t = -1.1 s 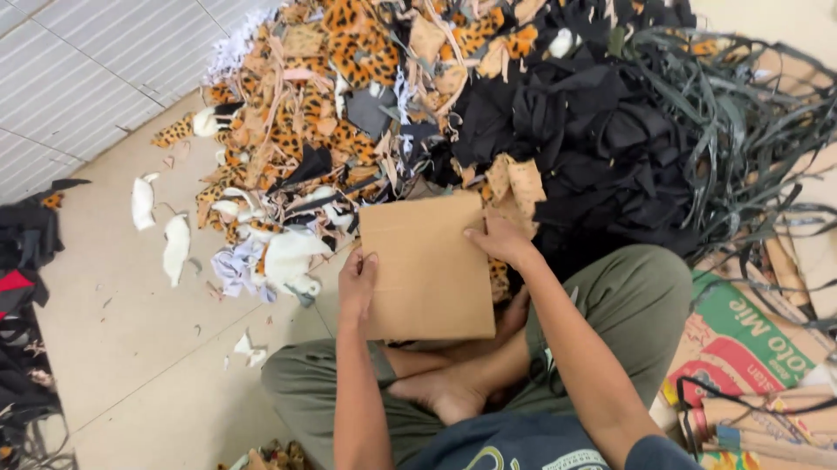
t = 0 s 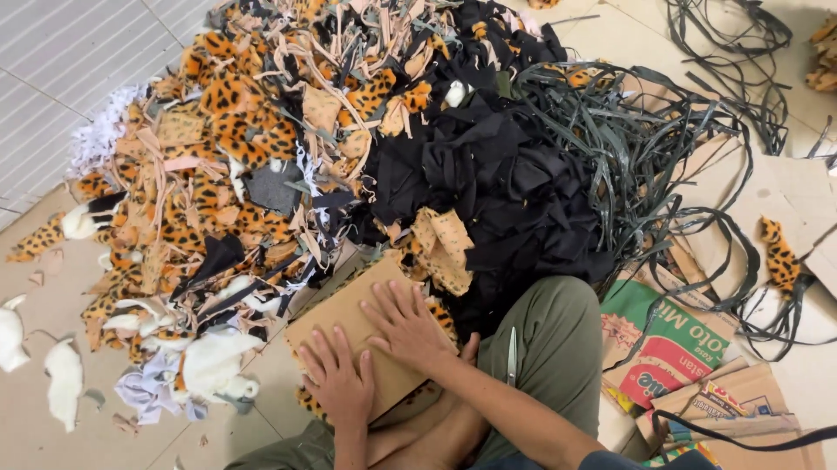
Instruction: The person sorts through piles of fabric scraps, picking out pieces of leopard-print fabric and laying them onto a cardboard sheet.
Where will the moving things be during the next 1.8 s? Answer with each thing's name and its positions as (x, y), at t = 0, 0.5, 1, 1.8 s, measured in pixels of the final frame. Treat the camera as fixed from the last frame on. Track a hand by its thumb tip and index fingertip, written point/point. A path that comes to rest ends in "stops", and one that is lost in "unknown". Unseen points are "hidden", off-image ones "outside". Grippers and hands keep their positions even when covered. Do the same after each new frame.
tan-backed leopard-print fabric scrap: (442, 248) (442, 248) (444, 286) (454, 278)
left hand: (368, 353)/(336, 330) (369, 348)/(332, 327) (423, 212)/(400, 200) (467, 219)/(454, 196)
right hand: (369, 340)/(365, 300) (457, 218)/(450, 180) (414, 231)/(410, 194) (516, 266)/(540, 217)

